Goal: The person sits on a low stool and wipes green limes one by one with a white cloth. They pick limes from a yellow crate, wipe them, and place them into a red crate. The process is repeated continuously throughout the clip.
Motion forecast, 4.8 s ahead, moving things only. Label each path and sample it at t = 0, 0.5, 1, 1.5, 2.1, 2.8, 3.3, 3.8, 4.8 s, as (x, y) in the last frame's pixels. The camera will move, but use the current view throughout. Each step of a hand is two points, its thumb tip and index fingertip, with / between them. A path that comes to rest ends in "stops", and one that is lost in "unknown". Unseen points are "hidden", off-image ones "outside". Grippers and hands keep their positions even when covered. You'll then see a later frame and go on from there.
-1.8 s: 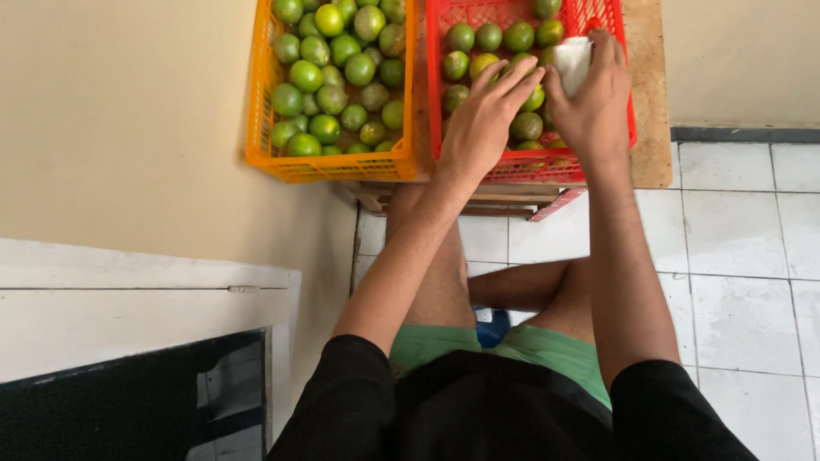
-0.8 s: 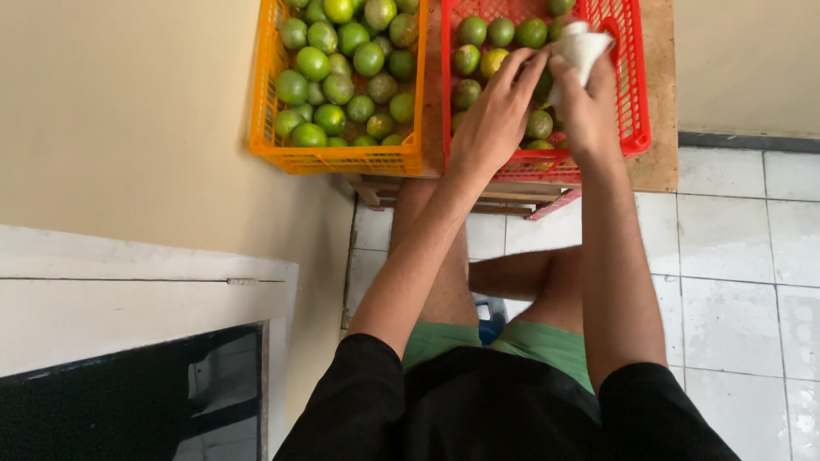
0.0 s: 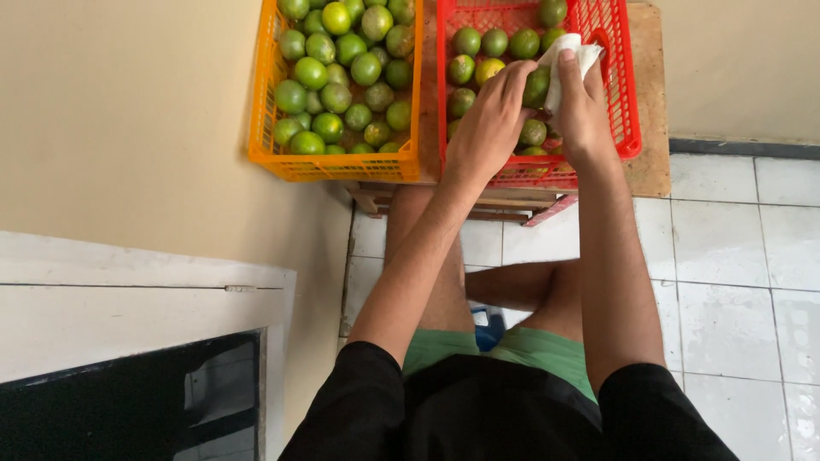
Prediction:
white cloth: (566, 59) (566, 63) (566, 64) (565, 64) (565, 66) (571, 63) (576, 57) (573, 59) (557, 77)
left hand: (524, 109)/(535, 65) (537, 112)/(529, 83) (541, 117)/(529, 89) (538, 119)/(530, 96) (535, 119)/(529, 99) (533, 104)/(539, 58) (539, 106)/(535, 70) (534, 107)/(532, 76) (532, 104)/(534, 60)
right hand: (568, 51)/(556, 45) (576, 51)/(556, 54) (575, 52)/(557, 62) (573, 53)/(554, 60) (572, 54)/(556, 58) (565, 56)/(540, 55) (566, 52)/(543, 47) (564, 53)/(542, 48) (536, 79)/(530, 42)

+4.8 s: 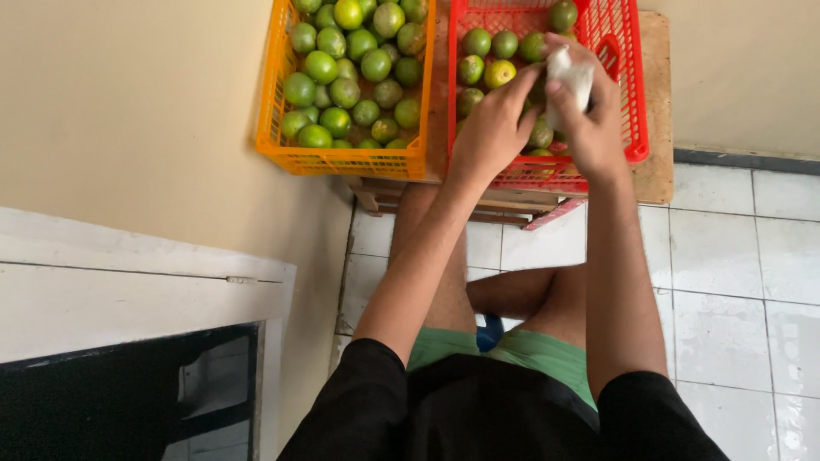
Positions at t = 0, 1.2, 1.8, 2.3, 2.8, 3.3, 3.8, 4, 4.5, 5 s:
white cloth: (570, 81) (589, 62) (600, 60) (598, 60) (598, 61) (597, 63) (595, 64) (601, 63) (584, 79) (582, 78)
green lime: (539, 90) (550, 83) (555, 76) (553, 77) (555, 77) (555, 79) (552, 78) (558, 79) (551, 80) (547, 78)
left hand: (541, 108)/(546, 64) (550, 106)/(549, 49) (555, 100)/(541, 66) (556, 104)/(542, 72) (555, 105)/(534, 86) (557, 105)/(541, 79) (554, 103)/(544, 73) (560, 108)/(555, 55) (552, 102)/(553, 58) (547, 101)/(547, 57)
right hand: (549, 83)/(544, 46) (578, 57)/(559, 43) (587, 59)/(575, 28) (586, 61)/(576, 29) (586, 60)/(572, 31) (586, 63)/(572, 33) (583, 65)/(580, 31) (591, 63)/(581, 33) (570, 76)/(566, 39) (562, 75)/(554, 47)

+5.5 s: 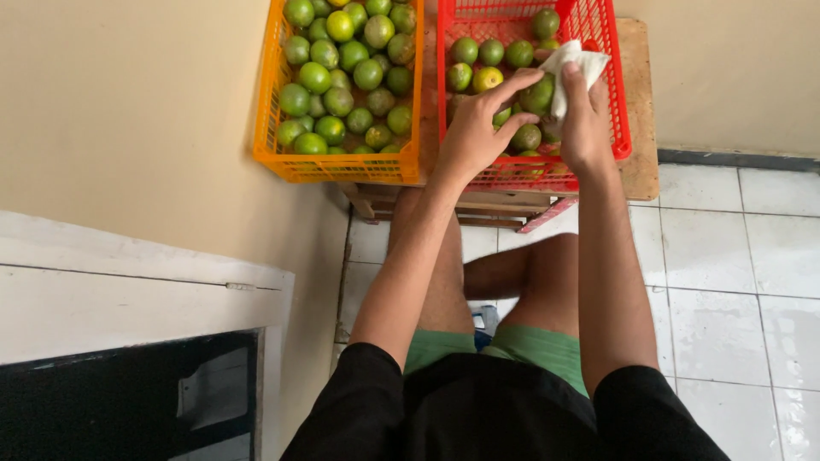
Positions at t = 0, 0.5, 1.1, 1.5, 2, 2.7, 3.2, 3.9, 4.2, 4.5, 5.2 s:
white cloth: (571, 69) (568, 76) (566, 90) (572, 86) (554, 99) (561, 89) (549, 99) (561, 102) (556, 104) (553, 105) (550, 102)
green lime: (537, 93) (534, 89) (536, 83) (537, 85) (528, 81) (528, 87) (522, 82) (536, 83) (534, 83) (532, 84) (518, 91)
left hand: (536, 119)/(540, 70) (537, 112)/(534, 68) (538, 108)/(529, 67) (543, 108)/(537, 67) (528, 106)/(523, 69) (530, 115)/(523, 69) (519, 86)/(514, 81) (508, 86)/(511, 85) (519, 96)/(520, 91) (515, 98)/(516, 94) (520, 113)/(523, 68)
right hand: (567, 65)/(536, 57) (555, 70)/(539, 76) (546, 87)/(540, 54) (552, 83)/(542, 54) (529, 104)/(532, 56) (557, 69)/(526, 66) (523, 108)/(534, 50) (539, 89)/(539, 65) (533, 89)/(535, 68) (530, 90)/(532, 70) (533, 87)/(547, 78)

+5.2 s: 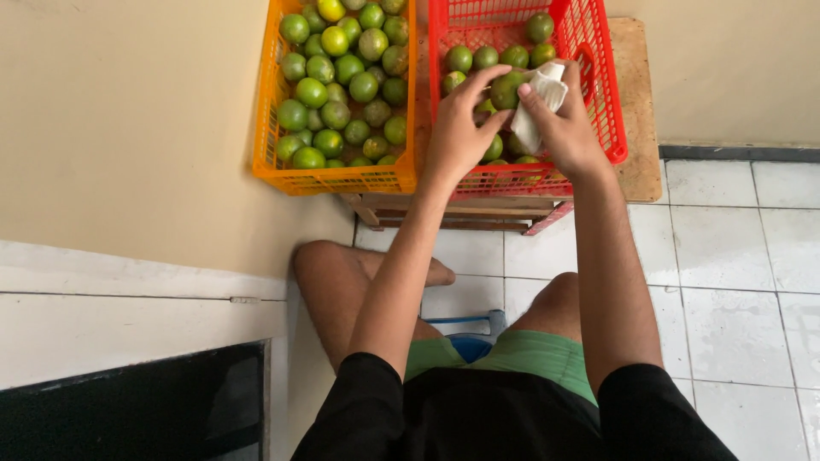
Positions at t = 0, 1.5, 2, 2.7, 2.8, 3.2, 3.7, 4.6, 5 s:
white cloth: (541, 101) (549, 64) (532, 66) (550, 72) (549, 74) (539, 103) (530, 106) (514, 92) (509, 57)
green lime: (509, 91) hidden (496, 103) (492, 99) (490, 97) (489, 103) (479, 104) (552, 86) (537, 81)
left hand: (512, 113)/(512, 68) (520, 83)/(514, 87) (525, 89)/(525, 81) (530, 90)/(512, 75) (528, 90)/(508, 71) (524, 107)/(524, 73) (508, 98)/(519, 82) (503, 76)/(505, 50) (492, 87)/(501, 37)
right hand: (523, 87)/(537, 77) (574, 69)/(597, 70) (549, 83)/(560, 75) (560, 83)/(560, 58) (559, 84)/(555, 60) (554, 89)/(551, 81) (522, 106)/(536, 98) (531, 104)/(547, 63) (511, 98)/(535, 55)

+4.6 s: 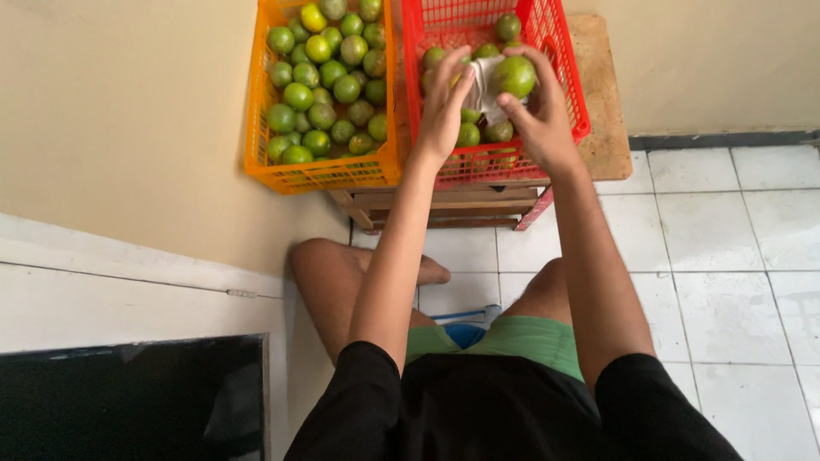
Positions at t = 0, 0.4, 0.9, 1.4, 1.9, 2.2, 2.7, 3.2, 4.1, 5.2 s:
white cloth: (483, 87) (474, 53) (499, 73) (499, 72) (488, 86) (487, 97) (490, 71) (481, 79) (515, 68) (501, 73)
left hand: (470, 71)/(472, 50) (462, 83)/(463, 35) (478, 100)/(516, 90) (474, 101)/(515, 91) (454, 73)/(516, 34) (441, 110)/(499, 66) (484, 73)/(526, 52) (484, 95)/(525, 79) (501, 86)/(549, 66) (512, 99)/(543, 76)
right hand: (496, 94)/(507, 56) (479, 91)/(497, 50) (483, 105)/(490, 81) (485, 106)/(492, 70) (481, 102)/(502, 70) (494, 97)/(510, 54) (504, 96)/(504, 57) (490, 97)/(497, 62) (519, 103)/(532, 58) (506, 99)/(528, 40)

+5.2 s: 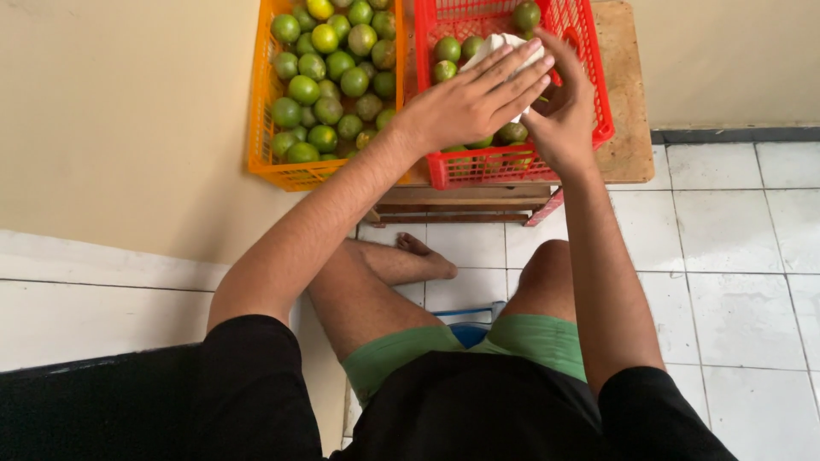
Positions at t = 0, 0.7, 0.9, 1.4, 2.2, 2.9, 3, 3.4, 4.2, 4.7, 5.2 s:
white cloth: (505, 67) (504, 65) (509, 79) (496, 72) (497, 64) (496, 58) (501, 58) (499, 48) (510, 61) (510, 68) (503, 57)
green lime: hidden hidden hidden hidden (526, 84) (525, 80) (525, 77) (523, 67) hidden hidden hidden
left hand: (517, 95)/(550, 71) (502, 90)/(548, 77) (508, 110)/(553, 102) (497, 104)/(542, 90) (485, 81)/(538, 67) (491, 76)/(539, 59) (503, 77)/(544, 59) (473, 77)/(534, 35) (516, 84)/(558, 66) (509, 96)/(557, 85) (489, 77)/(544, 63)
right hand: (510, 94)/(534, 31) (511, 107)/(526, 58) (515, 101)/(521, 72) (505, 103)/(521, 57) (506, 104)/(519, 50) (503, 105)/(517, 37) (520, 93)/(531, 38) (504, 96)/(531, 35) (527, 83)/(534, 40) (520, 95)/(525, 56) (514, 100)/(534, 56)

